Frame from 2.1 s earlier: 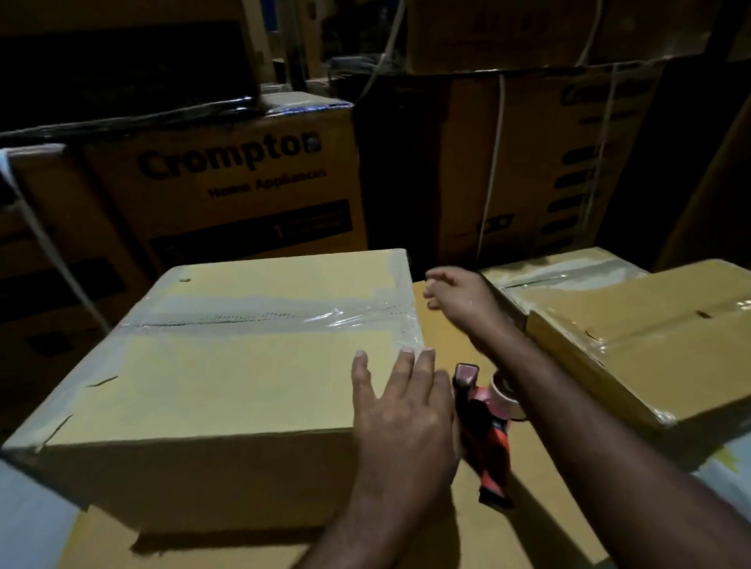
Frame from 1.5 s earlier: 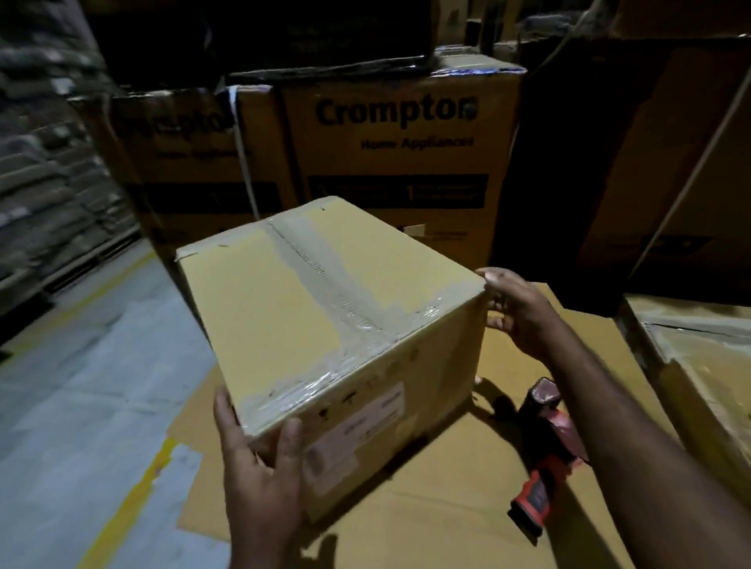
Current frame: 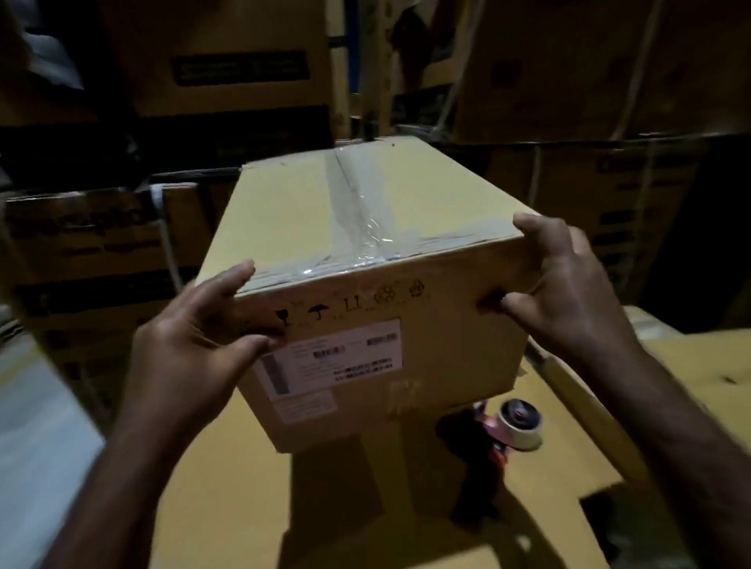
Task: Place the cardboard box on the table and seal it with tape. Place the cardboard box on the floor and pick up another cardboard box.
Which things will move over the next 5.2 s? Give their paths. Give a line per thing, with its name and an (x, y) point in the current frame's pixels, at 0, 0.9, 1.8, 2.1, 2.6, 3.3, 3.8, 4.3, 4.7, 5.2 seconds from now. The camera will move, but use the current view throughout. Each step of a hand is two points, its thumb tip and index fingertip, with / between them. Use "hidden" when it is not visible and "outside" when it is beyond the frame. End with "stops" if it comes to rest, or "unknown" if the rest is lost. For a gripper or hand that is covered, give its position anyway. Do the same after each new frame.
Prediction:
pale taped cardboard box with white label: (370, 287) hidden outside outside outside outside outside hidden hidden hidden
left hand: (273, 346)/(259, 269) outside outside outside outside outside outside outside outside unknown

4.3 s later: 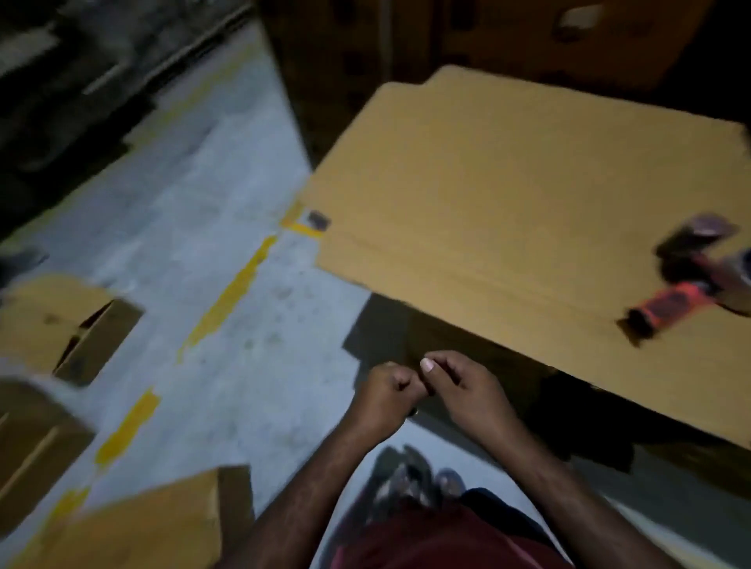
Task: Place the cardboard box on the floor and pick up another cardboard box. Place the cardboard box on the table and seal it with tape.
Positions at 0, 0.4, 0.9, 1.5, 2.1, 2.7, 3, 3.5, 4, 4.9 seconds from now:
brown cardboard box with red mark: (141, 528) (141, 528) (141, 528) (126, 561) (114, 558) (105, 467) (98, 375) (56, 165) (434, 102) (533, 136)
left hand: (423, 380)/(410, 406) (275, 465)/(275, 467) outside outside outside outside outside outside (136, 8)/(190, 16) (557, 219)/(580, 124)
right hand: (426, 363)/(419, 366) (249, 433)/(256, 432) (141, 552)/(158, 545) (192, 504)/(201, 486) (159, 522)/(154, 491) (76, 426)/(71, 400) (57, 340)/(68, 301) outside/(0, 74) (489, 202)/(605, 144) (596, 237)/(672, 211)

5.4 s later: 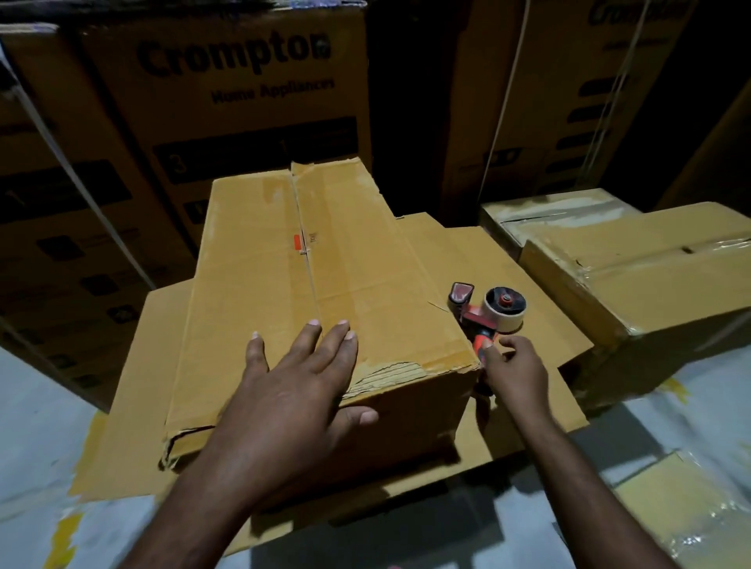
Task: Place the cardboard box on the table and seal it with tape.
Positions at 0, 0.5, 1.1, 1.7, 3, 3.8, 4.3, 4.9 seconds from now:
red and black tape dispenser: (485, 317) (486, 314) (444, 129) (340, 151) (282, 141) (275, 150) (268, 152) (269, 167)
left hand: (371, 411)/(356, 328) (402, 380)/(374, 317) (298, 130)/(344, 187) (309, 169)/(317, 187) (288, 156)/(286, 161) (285, 170)/(286, 178) (286, 167)/(282, 183) (310, 194)/(314, 176)
right hand: (490, 337)/(498, 336) (473, 336)/(476, 339) (452, 246)/(474, 171) (350, 262)/(370, 201) (297, 199)/(304, 156) (293, 206)/(293, 161) (287, 205)/(283, 161) (285, 227)/(285, 172)

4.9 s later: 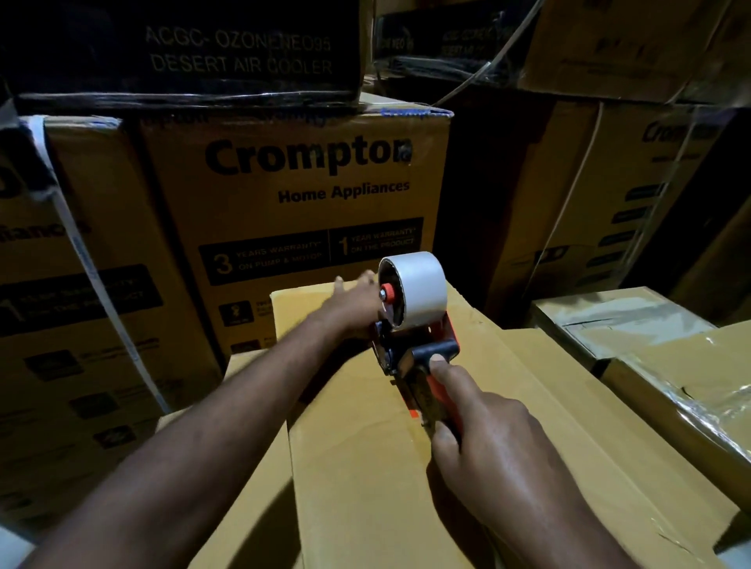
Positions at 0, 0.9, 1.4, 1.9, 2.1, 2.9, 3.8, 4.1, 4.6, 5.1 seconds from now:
red and black tape dispenser: (414, 325) (460, 397) (480, 430) outside outside outside hidden hidden hidden hidden
left hand: (394, 313)/(392, 287) (411, 333)/(412, 304) (423, 355)/(430, 332) (422, 352)/(422, 321) (447, 415)/(444, 372) (498, 485)/(472, 425) outside outside outside outside
right hand: (434, 408)/(438, 333) (488, 516)/(494, 413) outside/(520, 453) outside outside unknown

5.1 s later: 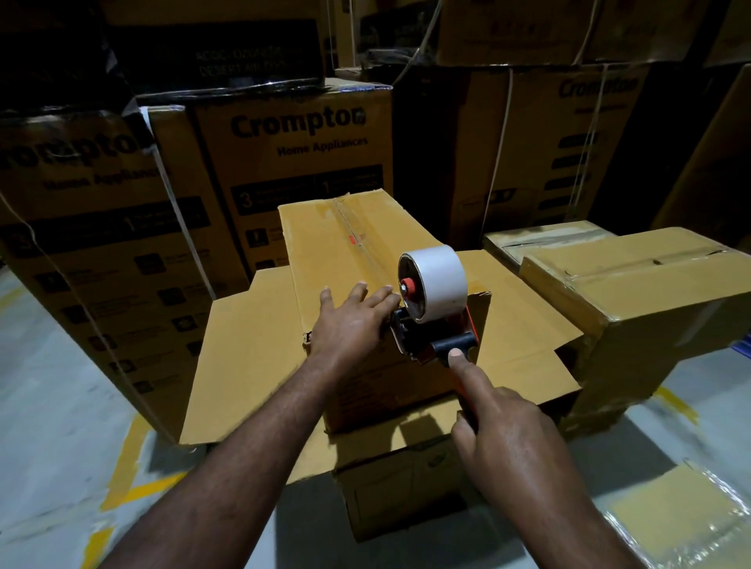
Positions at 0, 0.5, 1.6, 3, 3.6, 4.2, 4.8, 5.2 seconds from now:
brown cardboard box with red mark: (373, 299) (373, 299) (373, 299) (370, 290) (347, 291) (363, 267) stops
red and black tape dispenser: (434, 314) (443, 328) (435, 347) (444, 218) (323, 223) (284, 210) (277, 222) (264, 229)
left hand: (383, 319)/(396, 287) (384, 335)/(413, 313) (402, 332)/(405, 306) (383, 312)/(381, 291) (314, 303)/(308, 299) (234, 227)/(276, 246) (231, 269)/(237, 265) (204, 236)/(243, 264)
right hand: (451, 399)/(461, 326) (453, 416)/(478, 346) (439, 435)/(456, 369) (461, 288)/(468, 222) (362, 280)/(351, 232) (347, 266)/(328, 220) (342, 271)/(326, 227) (331, 282)/(314, 234)

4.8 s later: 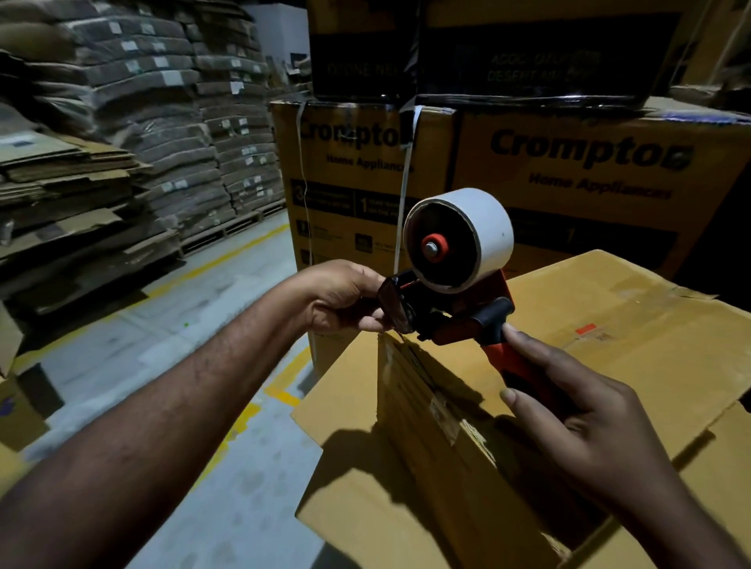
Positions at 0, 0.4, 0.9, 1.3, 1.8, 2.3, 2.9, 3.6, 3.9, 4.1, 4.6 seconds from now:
red and black tape dispenser: (455, 287) (433, 290) (448, 271) (421, 313) (452, 335) (453, 343) (455, 344) (437, 282) (431, 272) (435, 279) (427, 284)
left hand: (391, 303)/(396, 305) (383, 259)/(409, 301) (392, 311)/(397, 303) (375, 304)/(380, 306) (375, 310)/(378, 312) (387, 327)/(390, 305) (398, 334)/(401, 322) (397, 309)/(394, 297) (392, 296)/(406, 295) (399, 270)/(402, 296) (417, 287)/(408, 292)
right hand: (508, 397)/(517, 327) (483, 403)/(493, 329) (490, 390)/(504, 311) (476, 418)/(462, 345) (510, 445)/(504, 372) (499, 460)/(497, 384) (493, 465)/(497, 383) (445, 365)/(450, 302) (435, 346)/(443, 289) (441, 357)/(451, 295) (435, 360)/(442, 291)

